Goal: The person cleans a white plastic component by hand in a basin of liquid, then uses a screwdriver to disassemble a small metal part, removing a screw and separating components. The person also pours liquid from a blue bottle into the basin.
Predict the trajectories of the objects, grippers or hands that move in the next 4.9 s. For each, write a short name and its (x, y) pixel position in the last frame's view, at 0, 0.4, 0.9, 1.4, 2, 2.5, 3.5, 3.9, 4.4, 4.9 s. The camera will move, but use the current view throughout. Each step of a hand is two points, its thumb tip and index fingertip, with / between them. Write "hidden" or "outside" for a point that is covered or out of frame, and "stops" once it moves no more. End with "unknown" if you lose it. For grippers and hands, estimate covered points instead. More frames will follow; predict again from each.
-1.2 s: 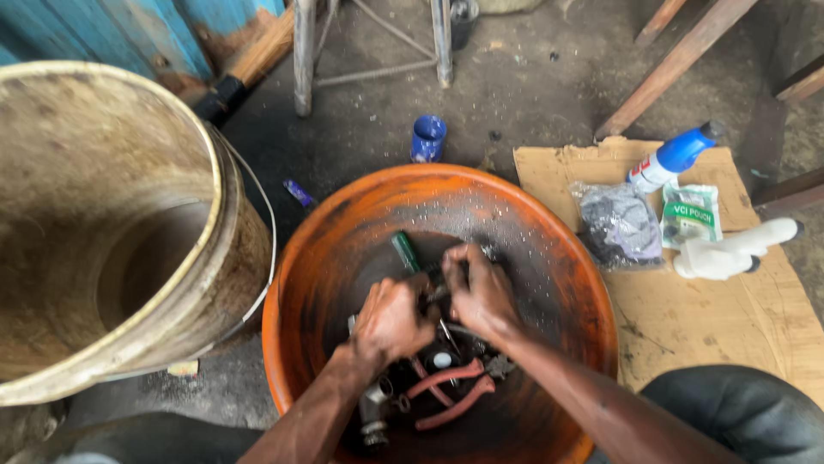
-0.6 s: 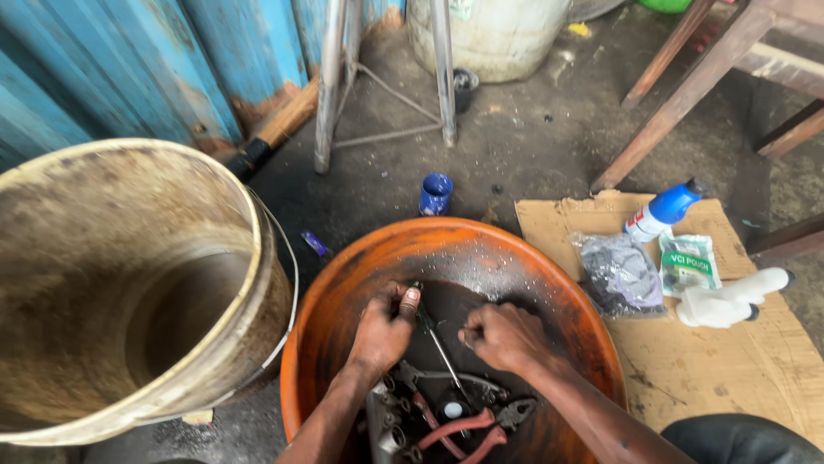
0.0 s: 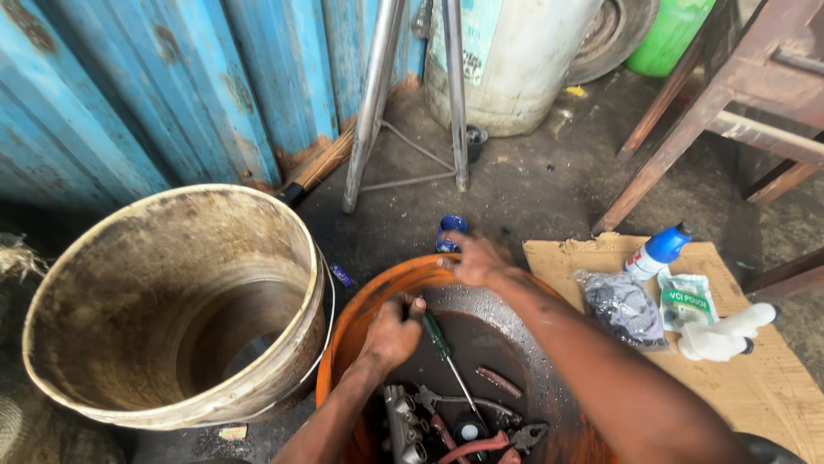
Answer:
small blue plastic cup (cut bottle): (451, 233) (443, 238) (435, 243) (320, 206) (290, 268) (278, 292) (487, 290) (510, 317) (494, 328) (491, 317)
small cylindrical metal part: (416, 311) (403, 306) (405, 271) (284, 219) hidden hidden (455, 274) (443, 358) (462, 361) (442, 315)
left hand: (421, 299)/(416, 306) (421, 301)/(404, 296) (430, 296)/(405, 251) (326, 243)/(307, 171) (244, 349)/(244, 329) (279, 310)/(277, 287) (494, 310)/(478, 285) (446, 323)/(453, 330) (455, 320)/(468, 339) (485, 335)/(457, 318)
right hand: (438, 261)/(443, 237) (449, 254)/(464, 227) (454, 265)/(445, 259) (483, 352)/(473, 339) (486, 367)/(481, 355) (483, 367)/(480, 352) (482, 339)/(481, 264) (527, 346)/(503, 294) (530, 338)/(491, 305) (490, 358)/(481, 317)

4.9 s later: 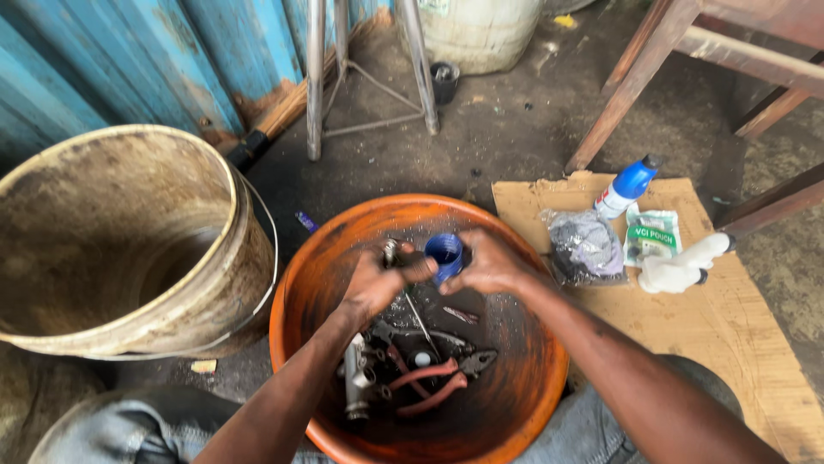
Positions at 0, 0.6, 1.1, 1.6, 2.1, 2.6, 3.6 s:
small blue plastic cup (cut bottle): (444, 255) (383, 300) (388, 278) (392, 256) (410, 173) (416, 178) (411, 190)
small cylindrical metal part: (390, 251) (408, 256) (389, 244) (370, 232) (393, 159) (412, 182) (445, 222)
left hand: (431, 270)/(409, 256) (417, 298)/(387, 271) (425, 312)/(393, 284) (395, 267)/(378, 240) (415, 184)/(393, 157) (417, 191)/(402, 175) (449, 229)/(446, 228)
right hand: (440, 295)/(437, 256) (427, 279)/(416, 280) (424, 294)/(417, 295) (437, 264)/(426, 257) (456, 260)/(437, 249) (452, 268)/(445, 259) (492, 262)/(488, 257)

